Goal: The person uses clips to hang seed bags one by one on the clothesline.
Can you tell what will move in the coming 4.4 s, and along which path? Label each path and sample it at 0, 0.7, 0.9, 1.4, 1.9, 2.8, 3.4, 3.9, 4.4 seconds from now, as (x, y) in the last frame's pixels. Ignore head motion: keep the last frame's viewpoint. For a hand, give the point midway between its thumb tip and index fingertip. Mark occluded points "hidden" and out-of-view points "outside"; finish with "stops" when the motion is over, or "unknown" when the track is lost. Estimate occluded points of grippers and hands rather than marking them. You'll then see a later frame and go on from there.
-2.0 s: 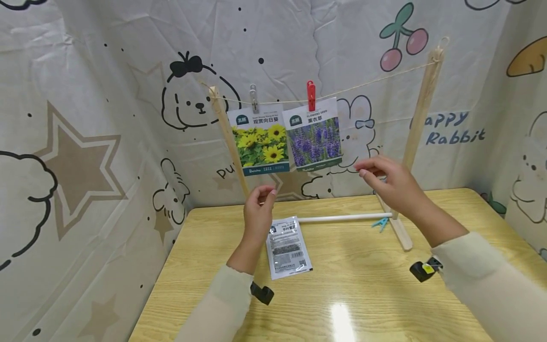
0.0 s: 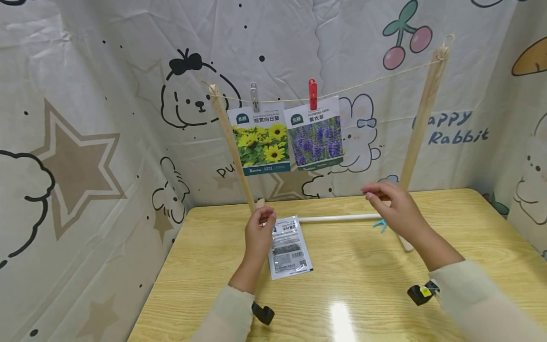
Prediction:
left hand: (274, 210) (274, 218) (273, 220) (274, 227) (273, 232) (275, 235) stops
right hand: (361, 192) (361, 201) (362, 203) (362, 207) (365, 213) (374, 220) stops

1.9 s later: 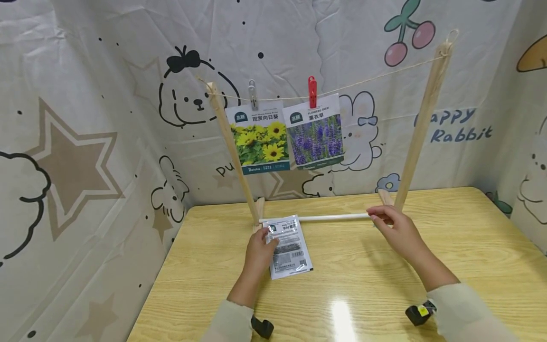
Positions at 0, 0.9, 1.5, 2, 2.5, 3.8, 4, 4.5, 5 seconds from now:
silver-white seed packet: (288, 247) (288, 246) (292, 247) (293, 247) (295, 249) stops
right hand: (366, 212) (375, 220) (376, 222) (376, 221) (376, 223) (371, 225) stops

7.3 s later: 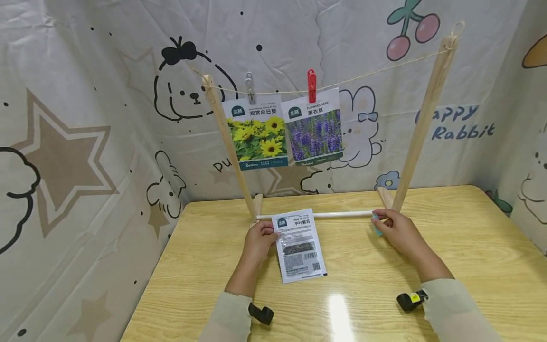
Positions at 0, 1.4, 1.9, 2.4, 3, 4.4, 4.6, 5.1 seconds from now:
silver-white seed packet: (298, 245) (298, 243) (298, 242) (299, 243) (304, 242) (308, 236) stops
blue clothespin: (376, 224) (375, 223) (375, 222) (375, 221) (378, 220) (381, 216) stops
left hand: (278, 229) (276, 228) (276, 227) (278, 227) (283, 227) (287, 221) stops

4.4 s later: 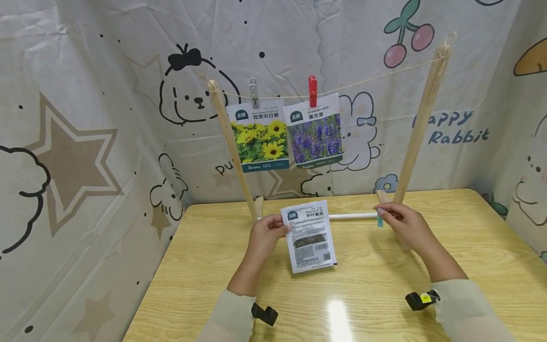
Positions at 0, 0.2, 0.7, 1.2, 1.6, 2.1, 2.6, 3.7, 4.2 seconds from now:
silver-white seed packet: (309, 237) (309, 236) (311, 233) (312, 232) (314, 229) (317, 226) (319, 222) (319, 213) (321, 208)
blue clothespin: (379, 218) (379, 217) (381, 215) (382, 214) (383, 213) (386, 212) (389, 209) (392, 204) (396, 201)
left hand: (288, 222) (289, 222) (290, 220) (292, 217) (294, 215) (296, 211) (299, 207) (299, 200) (301, 197)
right hand: (374, 208) (375, 208) (375, 207) (377, 204) (377, 205) (380, 202) (384, 199) (386, 194) (390, 192)

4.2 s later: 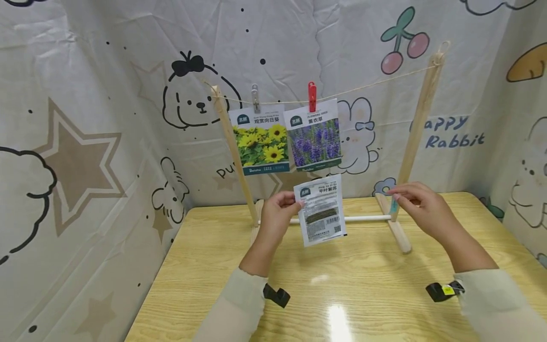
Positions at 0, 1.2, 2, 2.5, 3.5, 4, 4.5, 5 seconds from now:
silver-white seed packet: (320, 210) (325, 202) (327, 196) (333, 191) (338, 180) (341, 175) (345, 171) (350, 165)
blue clothespin: (394, 203) (397, 187) (400, 181) (404, 176) (404, 170) (403, 165) (403, 158) (402, 148)
left hand: (301, 199) (305, 190) (307, 181) (312, 176) (317, 165) (319, 159) (323, 155) (328, 149)
right hand: (388, 194) (393, 182) (396, 174) (400, 170) (401, 162) (399, 160) (401, 153) (400, 144)

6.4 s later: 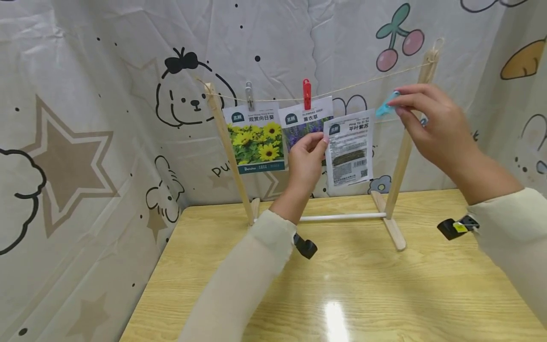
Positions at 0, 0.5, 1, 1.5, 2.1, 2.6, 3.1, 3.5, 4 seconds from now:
silver-white seed packet: (350, 149) (348, 145) (349, 140) (352, 135) (354, 133) stops
blue clothespin: (385, 106) (379, 93) (371, 84) (368, 78) (363, 78) (360, 85) (358, 88) stops
left hand: (326, 137) (324, 132) (325, 128) (327, 124) (328, 122) (329, 120) (330, 118) (330, 119) (333, 123)
right hand: (390, 111) (382, 97) (374, 86) (370, 74) (366, 71) (361, 77) (358, 81) stops

